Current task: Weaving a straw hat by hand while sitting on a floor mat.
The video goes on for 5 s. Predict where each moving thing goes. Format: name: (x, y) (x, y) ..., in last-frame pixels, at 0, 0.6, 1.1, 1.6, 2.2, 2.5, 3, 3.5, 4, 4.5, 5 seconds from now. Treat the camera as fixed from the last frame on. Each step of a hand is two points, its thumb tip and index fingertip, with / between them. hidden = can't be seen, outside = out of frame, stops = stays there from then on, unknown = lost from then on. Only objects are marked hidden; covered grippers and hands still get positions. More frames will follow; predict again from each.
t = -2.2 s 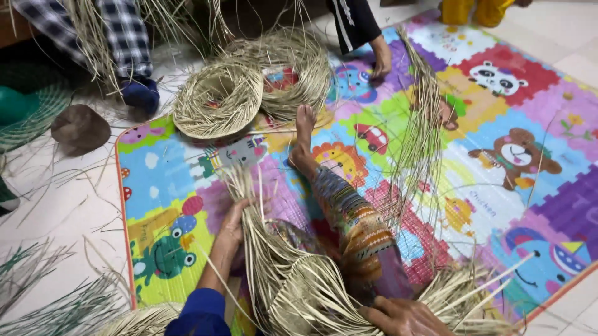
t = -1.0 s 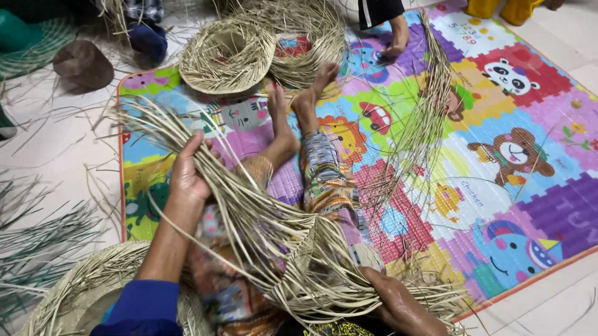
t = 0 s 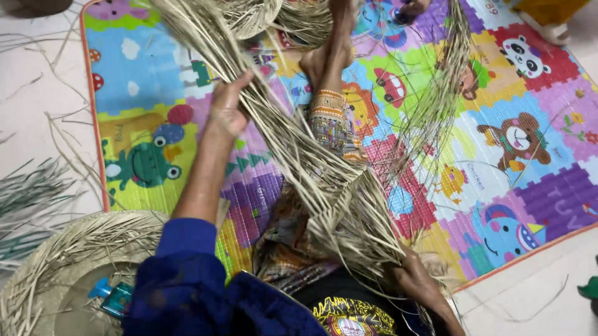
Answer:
partly woven straw hat with long loose strands: (344, 201) (361, 192) (360, 181) (359, 205) (357, 208) (362, 213) (365, 218) (369, 216) (364, 219) (359, 217) (340, 214)
left hand: (250, 75)/(234, 80) (249, 121)/(255, 119) (293, 215)/(292, 208) (329, 213)/(334, 218) (339, 216)/(335, 226) (342, 228)/(337, 235) (357, 235)/(352, 235) (353, 235)/(348, 227) (347, 227)/(343, 224) (344, 228)/(339, 227) (328, 221)/(324, 223)
right hand: (393, 272)/(379, 253) (408, 271)/(401, 248) (407, 263)/(393, 251) (390, 282)/(384, 262) (400, 291)/(407, 234) (417, 271)/(409, 240) (353, 256)/(356, 260) (357, 256)/(358, 255) (362, 253)/(362, 252) (356, 244)/(348, 248) (346, 256)/(342, 250)

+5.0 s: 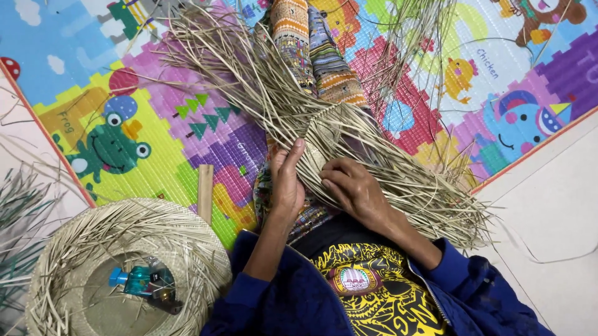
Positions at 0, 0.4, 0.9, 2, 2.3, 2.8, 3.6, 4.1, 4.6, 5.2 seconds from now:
partly woven straw hat with long loose strands: (316, 133) (316, 130) (322, 135) (331, 138) (331, 138) (333, 138) (331, 139) (333, 140) stops
left hand: (303, 144)/(301, 146) (294, 136)/(293, 138) (301, 135)/(293, 140) (320, 168)/(312, 153) (321, 165)/(312, 158) (325, 164)/(315, 160) (316, 166)/(310, 163) (318, 169)/(312, 165) (321, 167)/(315, 162) (326, 166)/(321, 159)
right hand: (325, 181)/(321, 175) (327, 180)/(320, 173) (336, 183)/(330, 178) (328, 193)/(324, 172) (342, 175)/(335, 159) (344, 176)/(331, 160) (345, 182)/(330, 174) (345, 179)/(330, 163) stops

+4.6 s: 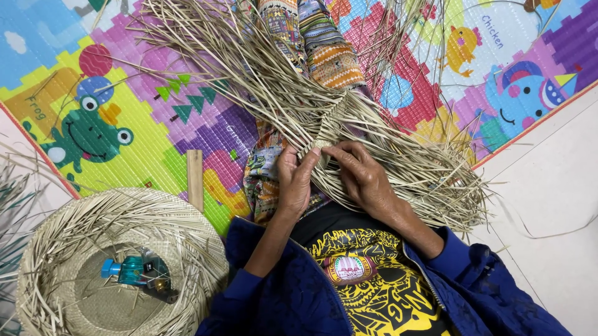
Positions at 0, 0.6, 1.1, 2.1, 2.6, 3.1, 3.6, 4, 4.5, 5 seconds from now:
partly woven straw hat with long loose strands: (330, 122) (333, 121) (334, 129) (329, 137) (323, 127) (326, 134) (338, 128) (353, 125) stops
bundle of loose straw strips: (409, 21) (409, 21) (409, 21) (409, 21) (409, 21) outside (502, 7) (495, 21) stops
left hand: (317, 152)/(311, 147) (321, 150)/(317, 143) (316, 146)/(316, 145) (322, 136)/(295, 145) (296, 143)/(301, 152) (285, 148)/(277, 142) (284, 150)/(299, 141) (293, 155)/(304, 155) (290, 152)/(301, 155) (288, 151)/(300, 155)
right hand: (342, 162)/(324, 146) (342, 163)/(323, 144) (340, 169)/(342, 164) (410, 171)/(414, 177) (367, 129)/(367, 130) (363, 72)/(361, 53) (455, 92)/(447, 83) (428, 114)/(428, 110) (426, 114)/(427, 110) (403, 95)/(404, 77)

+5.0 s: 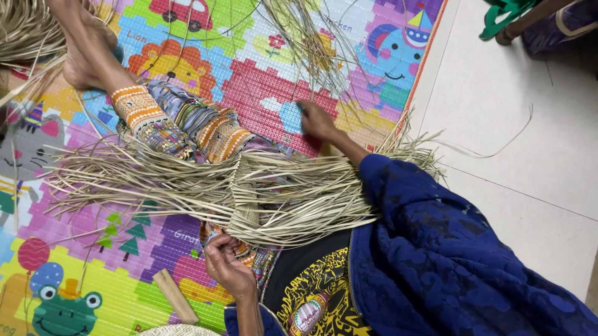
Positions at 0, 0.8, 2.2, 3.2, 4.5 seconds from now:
single straw strip: hidden hidden hidden (339, 87) (526, 99)
right hand: (303, 116)/(295, 100) (337, 94)/(333, 97) (348, 105)/(346, 107) (358, 110)/(351, 107) outside

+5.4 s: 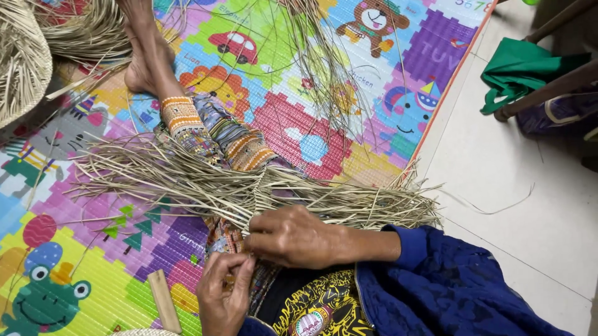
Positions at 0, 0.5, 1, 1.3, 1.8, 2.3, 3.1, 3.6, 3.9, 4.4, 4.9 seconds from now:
single straw strip: (249, 254) (251, 224) (219, 225) (213, 213) (243, 214) (226, 222) (201, 243) (207, 214) (378, 62) (210, 174) (283, 189)
left hand: (252, 264)/(249, 265) (232, 295)/(229, 294) outside (158, 265)/(136, 241) (220, 270)/(220, 279) outside (134, 335)/(141, 333) unknown
right hand: (254, 245)/(252, 243) (285, 153)/(283, 153) (323, 130)/(324, 127) (268, 173)/(266, 173) (276, 145)/(275, 149) (320, 100)/(318, 99) (255, 174)/(259, 177) (307, 86)/(301, 92) (381, 55)/(377, 55) (246, 268)/(212, 252) (235, 267)/(232, 254)

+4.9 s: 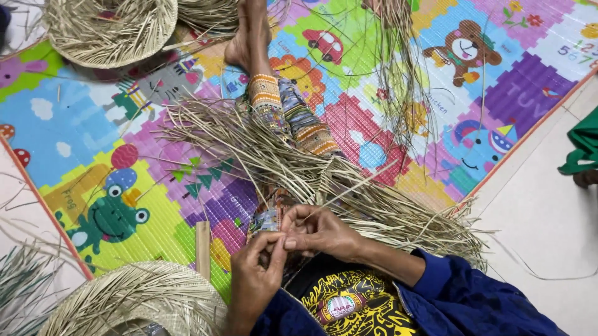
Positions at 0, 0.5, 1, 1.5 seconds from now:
single straw strip: (350, 190) (291, 258) (313, 216) (221, 245)
left hand: (287, 246)/(286, 239) (276, 269)/(279, 268) (150, 255)/(147, 253) (202, 258)/(220, 259)
right hand: (289, 244)/(288, 234) (302, 256)/(301, 253) (386, 198)/(377, 199) (274, 248)/(259, 246)

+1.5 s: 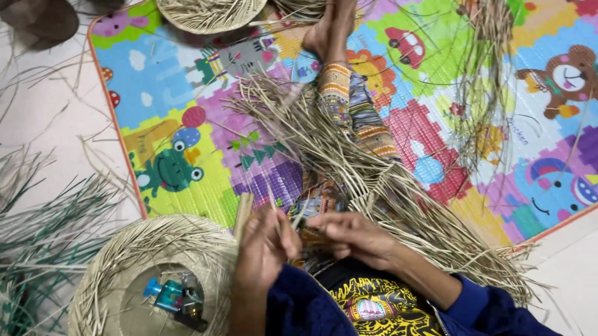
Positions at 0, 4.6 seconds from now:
single straw strip: (285, 210) (374, 204)
left hand: (270, 215)/(285, 221) (252, 237)/(255, 222)
right hand: (329, 228)/(312, 224) (502, 151)/(530, 141)

